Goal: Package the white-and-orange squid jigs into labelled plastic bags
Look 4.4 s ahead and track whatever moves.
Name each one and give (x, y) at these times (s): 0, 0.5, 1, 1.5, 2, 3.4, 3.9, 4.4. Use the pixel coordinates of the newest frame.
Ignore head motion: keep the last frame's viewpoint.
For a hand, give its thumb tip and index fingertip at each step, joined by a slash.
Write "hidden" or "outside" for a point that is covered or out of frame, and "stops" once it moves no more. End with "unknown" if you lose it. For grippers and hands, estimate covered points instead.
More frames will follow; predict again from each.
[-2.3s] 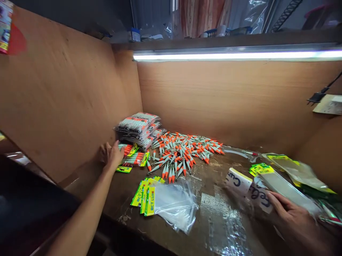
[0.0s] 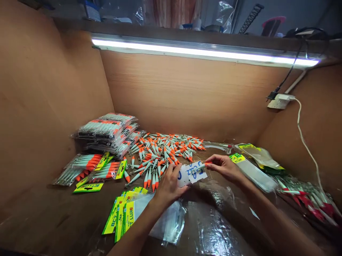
white card sleeve with blue lettering: (191, 174) (187, 179) (194, 186) (192, 178) (191, 181) (199, 190) (198, 186) (198, 187)
white-and-orange squid jig: (201, 166) (197, 180) (194, 194) (193, 187) (198, 189) (200, 199) stops
white-and-orange squid jig: hidden hidden (175, 148) (199, 156) (197, 184) (200, 195) stops
white-and-orange squid jig: hidden hidden hidden hidden hidden (211, 155) (207, 179) (200, 188)
left hand: (187, 186)/(184, 165) (186, 189)/(189, 168) (187, 196)/(191, 173) (185, 189)/(185, 167) (189, 192)/(191, 170) (195, 202)/(194, 177) (192, 198)/(193, 174) (193, 199)/(193, 175)
right hand: (206, 164)/(205, 163) (194, 185)/(194, 187) (172, 152)/(176, 155) (203, 159)/(203, 161) (199, 184)/(198, 185) (210, 157)/(207, 160) (214, 181)/(212, 181) (199, 159)/(200, 165)

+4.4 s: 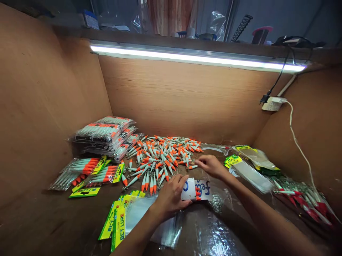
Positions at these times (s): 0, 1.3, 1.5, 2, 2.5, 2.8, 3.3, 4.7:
white card sleeve with blue lettering: (195, 189) (205, 197) (205, 201) (209, 206) (207, 205) (207, 204) (205, 206) (205, 206)
white-and-orange squid jig: (198, 198) (208, 206) (214, 213) (212, 218) (211, 216) (211, 214) (210, 217) (213, 218)
white-and-orange squid jig: (198, 194) (208, 202) (214, 207) (212, 212) (211, 211) (211, 209) (210, 213) (213, 212)
white-and-orange squid jig: (197, 190) (207, 196) (212, 202) (212, 206) (210, 206) (211, 204) (210, 209) (213, 207)
white-and-orange squid jig: (193, 166) (217, 189) (211, 195) (211, 200) (210, 200) (210, 199) (210, 205) hidden
white-and-orange squid jig: hidden (207, 166) (207, 166) (203, 165) (221, 178) (222, 193) (210, 200) hidden
left hand: (190, 201)/(190, 177) (199, 210)/(200, 180) (205, 216)/(205, 186) (204, 222)/(204, 189) (202, 222)/(202, 190) (204, 218)/(203, 189) (201, 222)/(203, 192) (202, 225)/(204, 195)
right hand: (196, 161)/(197, 167) (224, 189)/(222, 188) (213, 197)/(212, 196) (207, 165)/(204, 162) (225, 179)/(222, 176) (227, 194)/(226, 192) (215, 198)/(215, 198) (211, 198)/(209, 196)

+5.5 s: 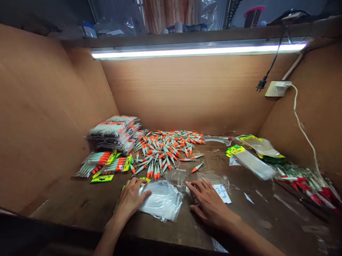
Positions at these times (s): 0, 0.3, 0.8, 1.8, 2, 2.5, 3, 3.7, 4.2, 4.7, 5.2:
white card sleeve with blue lettering: (218, 193) (219, 185) (225, 193) (239, 210) (234, 215) (231, 211) (224, 209) (222, 208) (220, 207) (214, 202) (216, 185)
clear bag with yellow-green label: (153, 199) (153, 198) (170, 186) (197, 189) (193, 190) (190, 187) (190, 187) (189, 186) (186, 192) (191, 186) (182, 175)
white-and-orange squid jig: hidden hidden hidden (234, 217) (227, 222) (222, 216) hidden hidden hidden hidden hidden
white-and-orange squid jig: hidden hidden hidden (234, 211) (227, 216) (222, 211) hidden hidden hidden hidden hidden
white-and-orange squid jig: hidden hidden hidden (235, 206) (228, 210) (222, 206) hidden hidden hidden hidden hidden
white-and-orange squid jig: hidden hidden hidden (235, 200) (227, 205) (222, 201) hidden hidden hidden hidden hidden
white-and-orange squid jig: hidden hidden hidden (236, 194) (228, 198) (223, 194) hidden hidden hidden hidden hidden
left hand: (147, 190)/(146, 184) (147, 182)/(147, 184) (178, 170)/(178, 171) (203, 189)/(197, 188) (201, 190)/(199, 187) (213, 220)/(214, 199) (210, 211)/(213, 207) (208, 201)/(212, 203) (212, 225)/(216, 201) (199, 215)/(202, 185) (217, 206)/(217, 174)
right hand: (193, 208)/(185, 185) (215, 209)/(200, 199) (225, 204)/(231, 189) (260, 229)/(251, 196) (258, 236)/(243, 198) (247, 229)/(236, 194) (238, 229)/(229, 192) (234, 225)/(227, 192) (229, 223)/(218, 195) (223, 223)/(218, 195) (216, 204)/(209, 172)

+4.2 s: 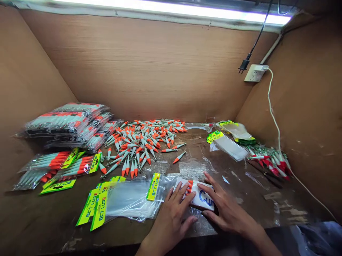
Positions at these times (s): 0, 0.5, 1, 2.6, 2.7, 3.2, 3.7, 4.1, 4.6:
white card sleeve with blue lettering: (200, 196) (195, 191) (197, 176) (142, 154) (149, 156) (172, 151) (214, 148) stops
clear bag with yellow-green label: (166, 188) (170, 182) (160, 172) (158, 180) (161, 190) (175, 201) (176, 195) (179, 177) (177, 180)
left hand: (192, 216)/(197, 193) (180, 209)/(183, 179) (197, 199)/(198, 165) (138, 162)/(157, 145) (136, 156)/(159, 142) (151, 157)/(178, 154) (153, 149)/(175, 144) (176, 163)/(180, 154) (185, 173)/(184, 166)
right hand: (208, 210)/(199, 185) (203, 212)/(198, 184) (196, 199)/(188, 166) (197, 160)/(202, 142) (195, 159)/(198, 142) (174, 141)/(175, 136) (187, 172)/(185, 172) (185, 168)/(187, 169) (190, 161)/(184, 152)

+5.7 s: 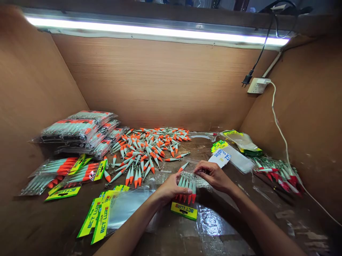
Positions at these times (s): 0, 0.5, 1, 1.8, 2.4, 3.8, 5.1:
clear bag with yellow-green label: (185, 193) (186, 186) (186, 183) (185, 187) (188, 190) (191, 200) (191, 193)
left hand: (193, 194)/(193, 178) (194, 189)/(190, 187) (193, 187)/(189, 185) (192, 185)/(187, 186) (195, 191)/(192, 187) (187, 173)/(189, 177) (183, 170)/(183, 165)
right hand: (197, 173)/(195, 174) (199, 170)/(198, 172) (200, 171)/(197, 169) (198, 173)/(197, 175) (201, 171)/(202, 174) (196, 170)/(194, 165) (241, 142)/(236, 138)

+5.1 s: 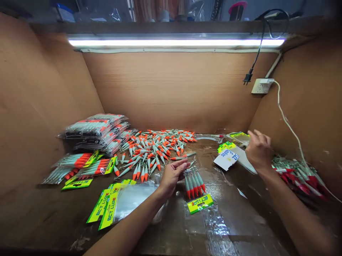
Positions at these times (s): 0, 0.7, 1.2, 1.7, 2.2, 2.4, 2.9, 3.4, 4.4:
clear bag with yellow-green label: (196, 188) (197, 198) (195, 204) (197, 204) (196, 203) (195, 207) (197, 209) (202, 204) (200, 185)
left hand: (188, 164)/(188, 160) (195, 172)/(195, 177) (192, 178)/(192, 180) (194, 194)/(194, 176) (194, 195)/(195, 182) (195, 195)/(196, 185) (194, 185)/(194, 172) (189, 177)/(184, 164) (197, 179)/(198, 177)
right hand: (247, 137)/(242, 133) (198, 172)/(197, 176) (197, 178)/(196, 181) (199, 179)/(197, 181) (201, 183)/(196, 183) (208, 191)/(199, 190) (206, 180)/(201, 179) (201, 181)/(201, 180) (203, 178)/(206, 186)

